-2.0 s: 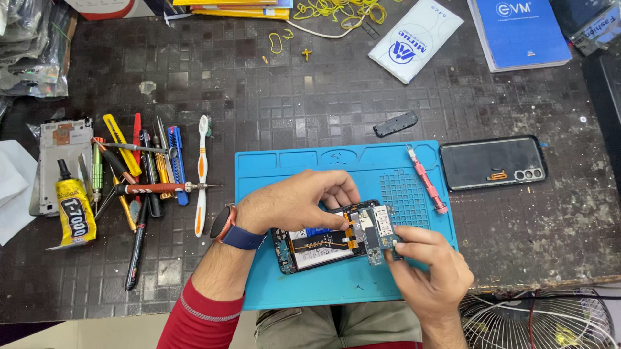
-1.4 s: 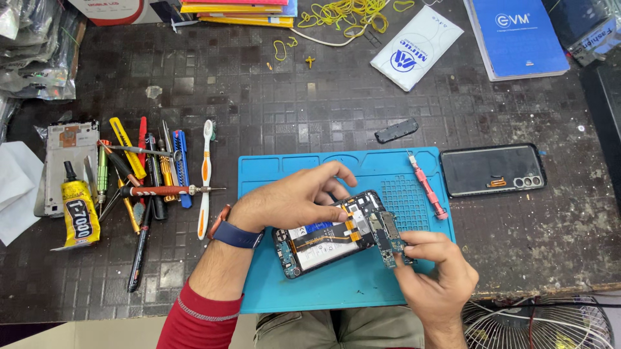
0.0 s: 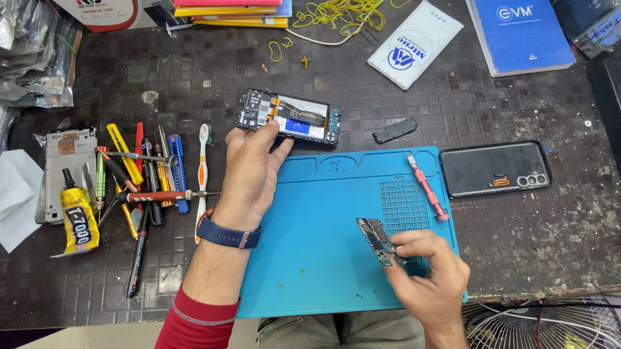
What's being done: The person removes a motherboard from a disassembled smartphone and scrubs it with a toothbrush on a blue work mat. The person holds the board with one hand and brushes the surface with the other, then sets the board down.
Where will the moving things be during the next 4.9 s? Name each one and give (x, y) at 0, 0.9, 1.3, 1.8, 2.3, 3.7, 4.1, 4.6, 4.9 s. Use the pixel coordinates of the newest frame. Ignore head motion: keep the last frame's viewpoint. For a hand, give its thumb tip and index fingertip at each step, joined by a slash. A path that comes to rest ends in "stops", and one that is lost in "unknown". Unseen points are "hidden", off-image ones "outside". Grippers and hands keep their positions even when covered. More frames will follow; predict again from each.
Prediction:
opened smartphone body with battery: (289, 117) (318, 112) (321, 113) (323, 110) (322, 112) (317, 107) (313, 100) (404, 34) (422, 29)
left hand: (274, 122)/(264, 123) (287, 123)/(270, 114) (290, 124)/(274, 114) (290, 125)/(280, 113) (288, 125)/(278, 115) (289, 125)/(272, 112) (292, 124)/(273, 111) (290, 120)/(283, 105) (297, 121)/(289, 107)
right hand: (385, 251)/(405, 248) (387, 251)/(402, 244) (386, 250)/(402, 244) (387, 248)/(403, 242) (386, 249)/(402, 243) (337, 135)/(351, 91) (328, 135)/(341, 84) (383, 40)/(421, 56) (405, 10)/(432, 42)

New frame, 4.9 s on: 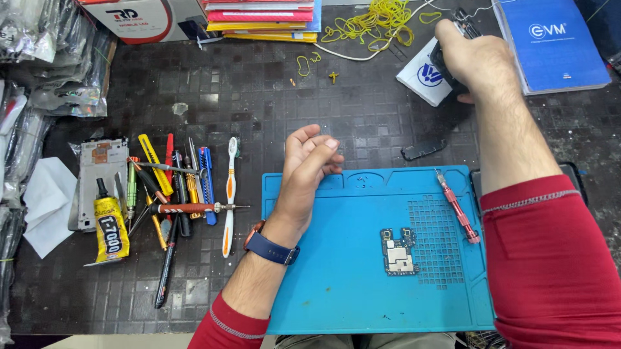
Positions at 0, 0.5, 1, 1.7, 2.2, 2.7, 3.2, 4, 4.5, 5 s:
smartphone motherboard: (398, 253) (398, 253) (398, 253) (400, 234) (395, 219) (399, 247) (395, 251) (388, 242) (387, 252) (378, 258)
opened smartphone body with battery: (454, 50) (429, 52) stops
pink screwdriver: (457, 207) (457, 207) (457, 207) (457, 207) (457, 207) (466, 217) (494, 181) (474, 146) (459, 156) (460, 157)
left hand: (330, 143)/(319, 126) (331, 142)/(319, 125) (331, 144)/(322, 129) (368, 172)/(380, 172) (390, 226)/(387, 209) (398, 250)/(392, 235) (395, 258)/(402, 243) (387, 254)/(397, 229) (392, 261)/(388, 249) (380, 256)/(373, 246)
right hand: (439, 33)/(464, 64) (439, 60)/(506, 41) (406, 291)/(394, 215) (422, 260)/(392, 213) (460, 189)/(448, 151) (434, 199)/(458, 187) (497, 154)/(493, 158) (458, 147)/(459, 139) (442, 166)/(444, 156) (444, 165)/(444, 154)

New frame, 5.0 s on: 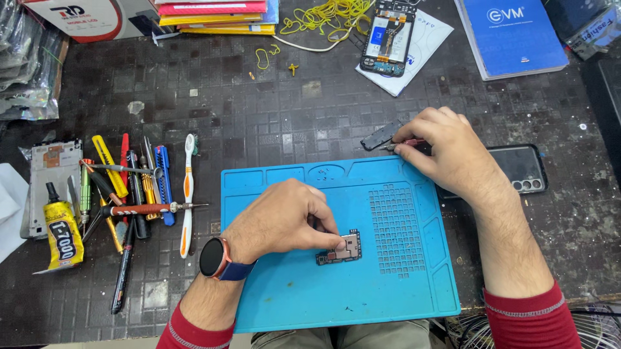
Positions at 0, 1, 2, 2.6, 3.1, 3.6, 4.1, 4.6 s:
white and orange toothbrush: (187, 195) (187, 195) (187, 195) (191, 152) (173, 138) (80, 133) (312, 190) (353, 219)
left hand: (338, 247)/(332, 237) (337, 241)/(336, 227) (214, 133)/(178, 123) (201, 154)/(185, 148) (183, 138)/(167, 143) (90, 133)/(79, 129) (248, 165)/(264, 159) (314, 207)/(332, 200)
right hand: (402, 152)/(402, 141) (396, 152)/(398, 143) (394, 151)/(397, 142) (395, 150)/(398, 139) (394, 152)/(398, 142) (393, 152)/(396, 141) (377, 202)/(354, 170) (362, 199)/(335, 201)

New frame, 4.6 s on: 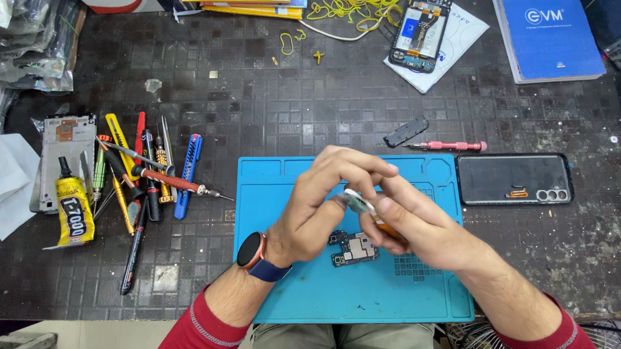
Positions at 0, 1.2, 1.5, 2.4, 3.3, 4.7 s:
smartphone motherboard: (354, 248) (356, 251) (356, 254) (357, 255) (355, 268) (357, 258)
white and orange toothbrush: (376, 217) (438, 254) (437, 257) (445, 257) (438, 265) (447, 263)
left hand: (339, 202)/(358, 197) (377, 237)/(369, 227) (374, 245)/(367, 233) (374, 243)/(365, 237) (370, 256)/(361, 249) (375, 249)/(363, 240)
right hand: (386, 198)/(356, 197) (400, 273)/(380, 256) (398, 275)/(380, 258) (397, 270)/(384, 256) (395, 279)/(384, 262) (390, 277)/(386, 266)

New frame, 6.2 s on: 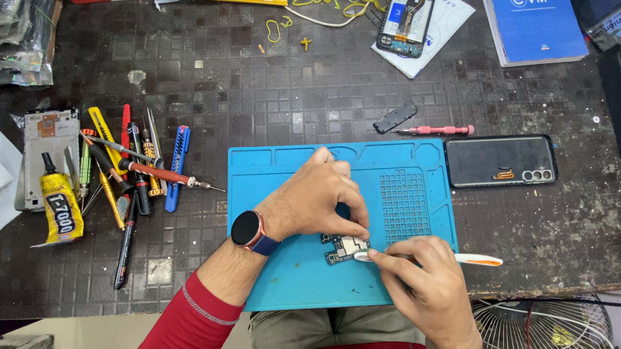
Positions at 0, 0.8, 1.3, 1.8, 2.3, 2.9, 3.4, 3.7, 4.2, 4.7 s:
white and orange toothbrush: (428, 258) (424, 259) (423, 259) (422, 260) (410, 265) (407, 264) (403, 260) (434, 257) (431, 262) (407, 262)
left hand: (365, 242)/(355, 231) (367, 241)/(367, 225) (366, 238)/(368, 227) (366, 240)/(365, 229) stops
right hand: (382, 268)/(375, 255) (380, 266)/(374, 255) (381, 268)/(373, 256) (382, 270)/(371, 255) (370, 276)/(355, 259) (367, 277)/(352, 259) (366, 277)/(348, 259) (391, 272)/(377, 255) (390, 276)/(374, 257) (368, 276)/(356, 263)

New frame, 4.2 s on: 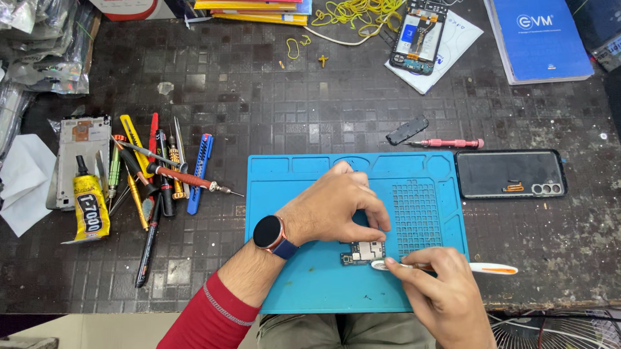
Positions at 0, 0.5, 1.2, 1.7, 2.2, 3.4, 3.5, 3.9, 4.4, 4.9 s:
white and orange toothbrush: (444, 267) (421, 266) (422, 267) (422, 267) stops
right hand: (404, 280)/(388, 261) (382, 280)/(370, 266) (383, 279)/(373, 266) (382, 280)/(374, 268) (385, 280)/(374, 266) (388, 269)/(384, 255) stops

